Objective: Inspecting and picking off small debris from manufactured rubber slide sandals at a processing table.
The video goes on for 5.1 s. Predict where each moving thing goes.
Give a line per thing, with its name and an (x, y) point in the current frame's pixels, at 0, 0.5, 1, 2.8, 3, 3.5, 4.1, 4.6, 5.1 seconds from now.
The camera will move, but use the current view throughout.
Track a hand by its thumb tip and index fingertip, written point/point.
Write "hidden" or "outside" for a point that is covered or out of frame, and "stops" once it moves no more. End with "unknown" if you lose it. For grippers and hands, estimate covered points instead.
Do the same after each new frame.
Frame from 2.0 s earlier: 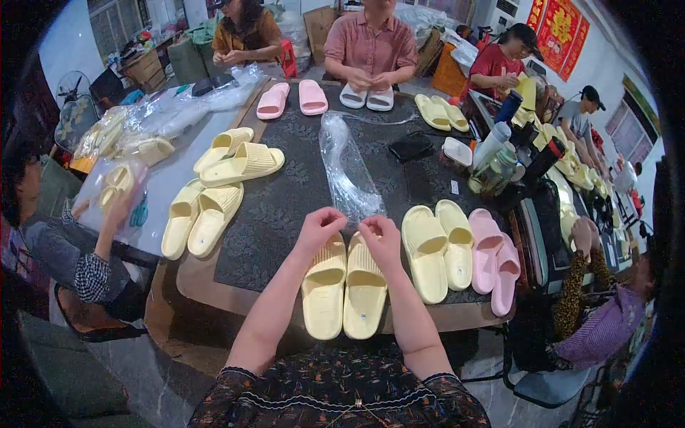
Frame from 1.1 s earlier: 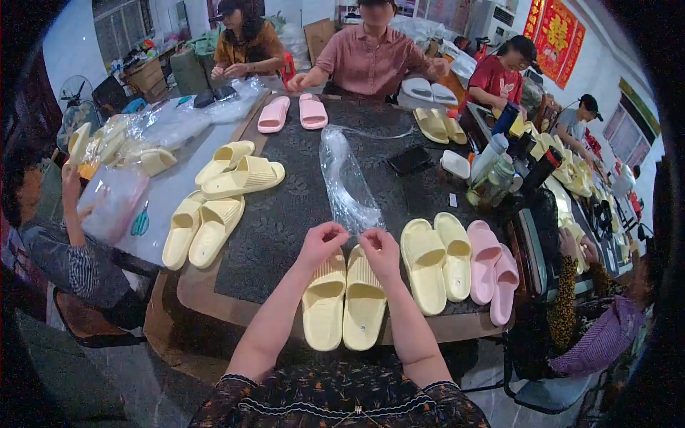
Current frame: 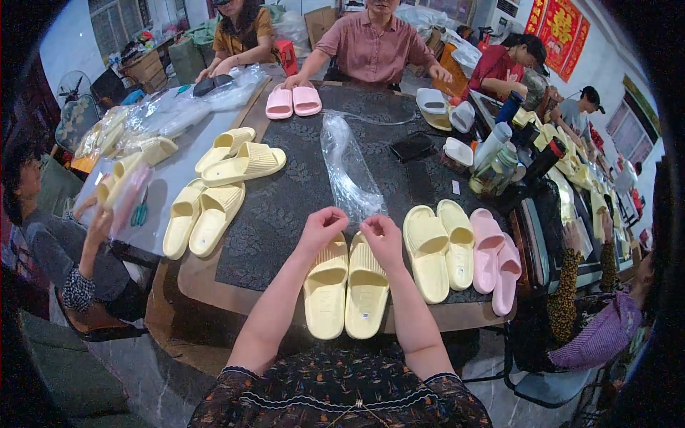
pair of yellow slide sandals: (347, 289) (347, 289) (347, 289) (354, 286) (385, 281) (471, 251) (469, 257) stops
pair of yellow slide sandals: (203, 217) (203, 217) (203, 217) (201, 218) (212, 219) (296, 276) (326, 281) (325, 287) (325, 287)
left hand: (347, 223)/(346, 221) (351, 227)/(349, 225) (347, 223)/(346, 221) (216, 210)/(202, 202) (227, 218)/(211, 205) (316, 299)/(294, 265) (321, 261)/(316, 243) (329, 230)/(328, 226) (325, 210)/(325, 210)
right hand: (362, 227)/(366, 225) (361, 228)/(365, 225) (362, 227)/(365, 225) (358, 293)/(372, 297) (386, 286)/(398, 293) (475, 248)/(483, 257) (428, 255)/(438, 243) (348, 223)/(354, 220) (342, 235)/(346, 233)

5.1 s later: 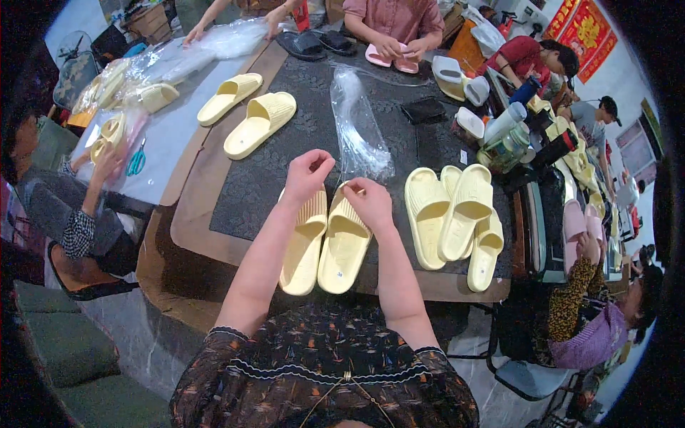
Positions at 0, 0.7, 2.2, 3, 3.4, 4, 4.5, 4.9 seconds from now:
left hand: (331, 161)/(330, 161) (343, 174)/(343, 167) (342, 171)/(339, 169) (341, 177)/(339, 175) (345, 178)/(343, 174) (336, 160)/(336, 158) (329, 162)/(331, 161) (310, 180)/(287, 148)
right hand: (345, 189)/(350, 188) (346, 183)/(349, 183) (357, 176)/(357, 175) (349, 179)/(349, 178) (357, 176)/(357, 175) (355, 176)/(358, 173) (329, 241)/(348, 240) (330, 248)/(343, 236)

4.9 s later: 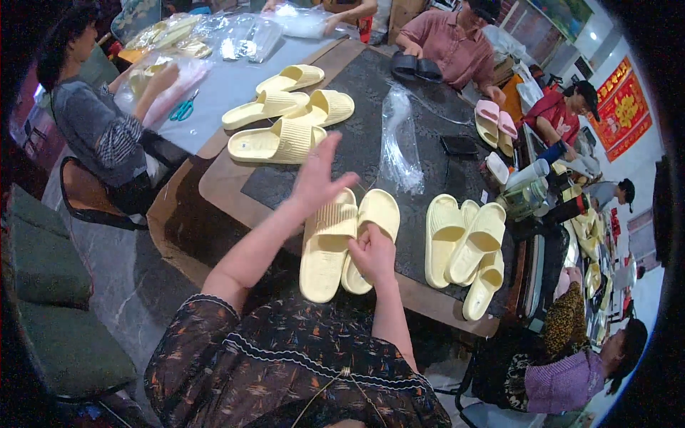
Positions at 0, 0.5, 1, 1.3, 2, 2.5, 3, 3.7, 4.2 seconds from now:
pair of yellow slide sandals: (348, 242) (345, 241) (352, 241) (441, 266) (502, 268) stops
pair of yellow slide sandals: (273, 128) (276, 130) (286, 144) (314, 195) (348, 241) stops
left hand: (351, 173)/(340, 139) (278, 124)/(281, 102) (272, 146)/(278, 134) (306, 196)/(314, 176) (361, 256)/(359, 221) (350, 199)/(347, 185) (361, 192)/(356, 171) (369, 179)/(369, 179) (370, 182)/(370, 181)
right hand: (350, 240)/(364, 233) (347, 241)/(361, 234) (363, 246)/(374, 235) (461, 279)/(452, 270) (520, 268)/(528, 271) (385, 205)/(388, 202) (379, 189)/(379, 191) stops

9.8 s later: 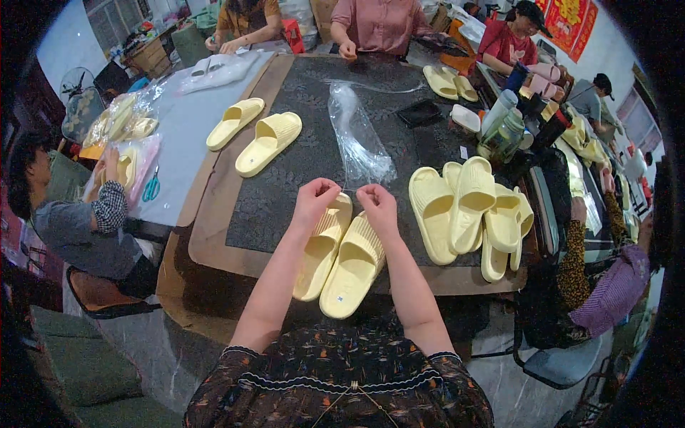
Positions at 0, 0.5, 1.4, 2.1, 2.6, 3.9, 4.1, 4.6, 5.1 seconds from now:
pair of yellow slide sandals: (338, 257) (338, 257) (338, 257) (340, 257) (342, 246) (342, 246) (346, 249) (513, 218) (518, 223)
pair of yellow slide sandals: (253, 134) (253, 134) (253, 134) (253, 134) (253, 134) (271, 174) (274, 193) (278, 202) (331, 228)
left hand: (339, 189)/(338, 189) (335, 191)/(335, 193) (336, 192)/(336, 192) (319, 178)/(319, 179) (302, 161)/(287, 150) (267, 158)/(263, 154) (270, 179)/(263, 174) (286, 219)/(276, 180) (342, 252)/(331, 209)
right hand: (359, 192)/(360, 192) (350, 197)/(352, 197) (356, 197)/(357, 196) (340, 275)/(354, 271) (334, 253)/(352, 245) (330, 244)/(348, 248) (342, 243)/(354, 248) (523, 217)/(527, 229) (523, 213)/(527, 217)

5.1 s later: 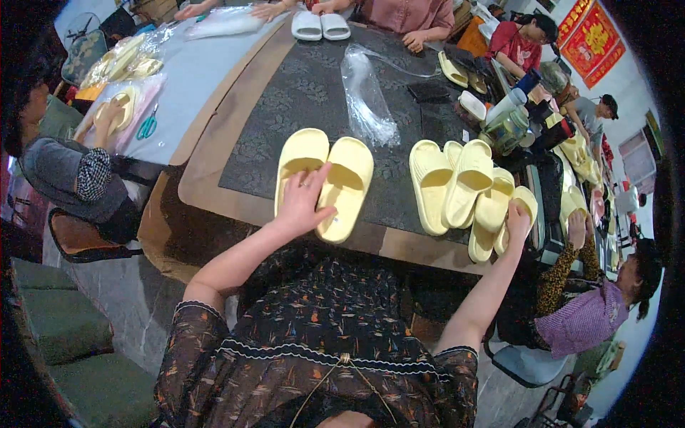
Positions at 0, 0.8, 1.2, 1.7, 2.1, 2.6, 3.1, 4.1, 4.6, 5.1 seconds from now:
left hand: (332, 209)/(327, 163) (320, 141)/(318, 131) (340, 138)/(335, 128) (339, 138)/(338, 138) (338, 141)/(337, 140) (335, 130)/(333, 130) (334, 130)/(334, 129) (338, 138)/(337, 138) stops
right hand: (510, 201)/(513, 206) (330, 145)/(334, 142) (351, 139)/(353, 141) (351, 142)/(351, 142) (351, 143)/(352, 142) (356, 141)/(358, 142) (349, 144)/(350, 144) stops

